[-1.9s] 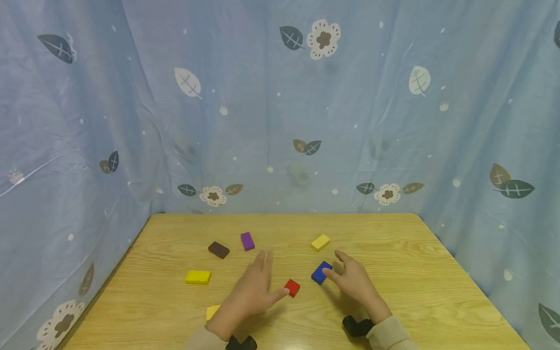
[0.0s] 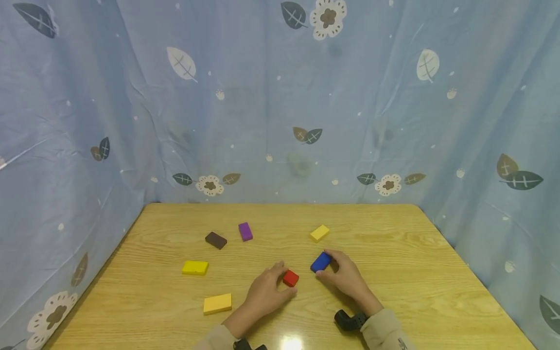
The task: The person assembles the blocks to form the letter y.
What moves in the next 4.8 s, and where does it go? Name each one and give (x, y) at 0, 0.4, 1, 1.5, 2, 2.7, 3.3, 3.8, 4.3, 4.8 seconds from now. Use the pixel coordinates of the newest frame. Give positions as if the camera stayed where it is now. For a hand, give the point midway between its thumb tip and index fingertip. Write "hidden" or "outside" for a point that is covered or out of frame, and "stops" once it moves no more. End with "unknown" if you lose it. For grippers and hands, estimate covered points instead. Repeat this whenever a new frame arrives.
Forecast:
small red block: (291, 278) (291, 278) (289, 277) (289, 274) (292, 272) (295, 265) (296, 263) stops
blue block: (321, 262) (321, 262) (321, 262) (322, 261) (321, 260) (313, 247) (309, 242) stops
left hand: (293, 280) (294, 279) (294, 277) (294, 275) (297, 274) (299, 267) (300, 264) stops
right hand: (322, 262) (322, 262) (322, 262) (322, 262) (323, 259) (313, 247) (310, 242) stops

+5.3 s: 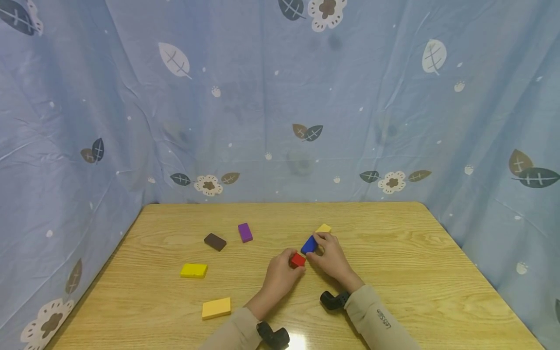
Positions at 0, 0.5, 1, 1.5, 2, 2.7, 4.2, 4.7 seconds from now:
left hand: (302, 262) (304, 261) (307, 260) (308, 260) (308, 259) (308, 260) (256, 231) (249, 230)

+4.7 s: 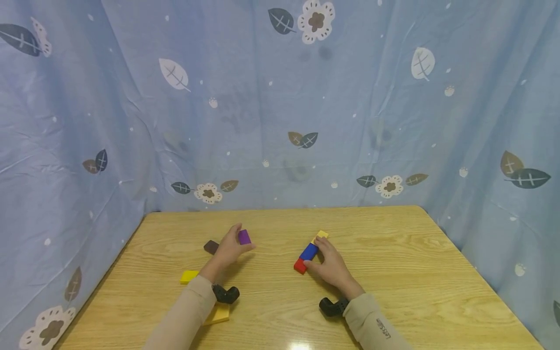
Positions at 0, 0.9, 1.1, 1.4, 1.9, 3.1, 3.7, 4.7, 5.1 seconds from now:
purple block: (244, 237) (244, 237) (244, 238) (245, 238) (245, 237) (264, 232) (281, 240) (288, 253) (288, 254)
left hand: (247, 235) (246, 237) (246, 237) (244, 237) (245, 239) (266, 232) (283, 240) (291, 255) (291, 255)

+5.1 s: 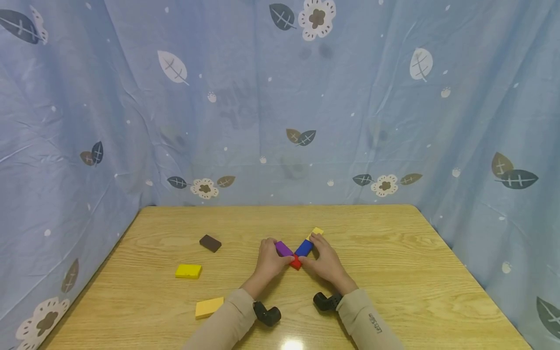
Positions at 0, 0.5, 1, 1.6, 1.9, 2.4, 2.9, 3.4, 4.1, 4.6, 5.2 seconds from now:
left hand: (287, 251) (282, 250) (283, 251) (279, 247) (276, 245) (260, 239) (236, 234) (216, 234) (209, 238) (207, 244) (208, 246)

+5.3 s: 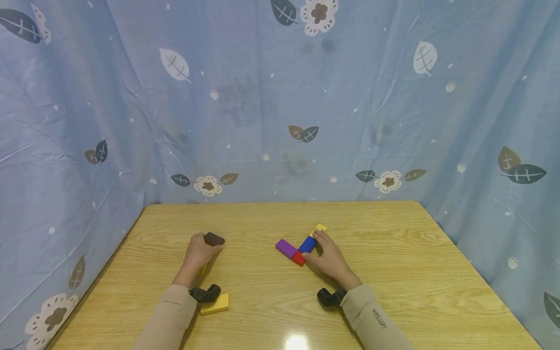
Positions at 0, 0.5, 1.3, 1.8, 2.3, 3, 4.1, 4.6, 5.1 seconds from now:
dark brown block: (214, 239) (211, 239) (217, 229) (237, 222) (260, 226) (270, 233) stops
left hand: (212, 243) (210, 241) (216, 229) (237, 222) (261, 225) (273, 233) (273, 236) (271, 234) (264, 228)

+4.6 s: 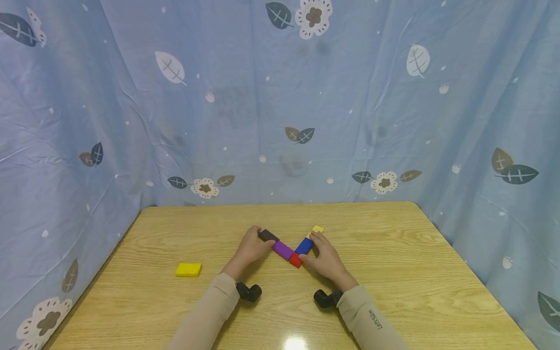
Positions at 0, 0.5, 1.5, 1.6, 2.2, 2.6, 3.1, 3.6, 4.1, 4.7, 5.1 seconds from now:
orange-yellow block: (213, 306) (213, 306) (213, 306) (213, 306) (213, 306) (213, 306) (212, 303) (218, 296) (220, 294) (223, 284) (244, 276)
left hand: (268, 235) (261, 230) (249, 247) (245, 250) (224, 291) (224, 299) (226, 301) (231, 293) (232, 290) (234, 279) (254, 271)

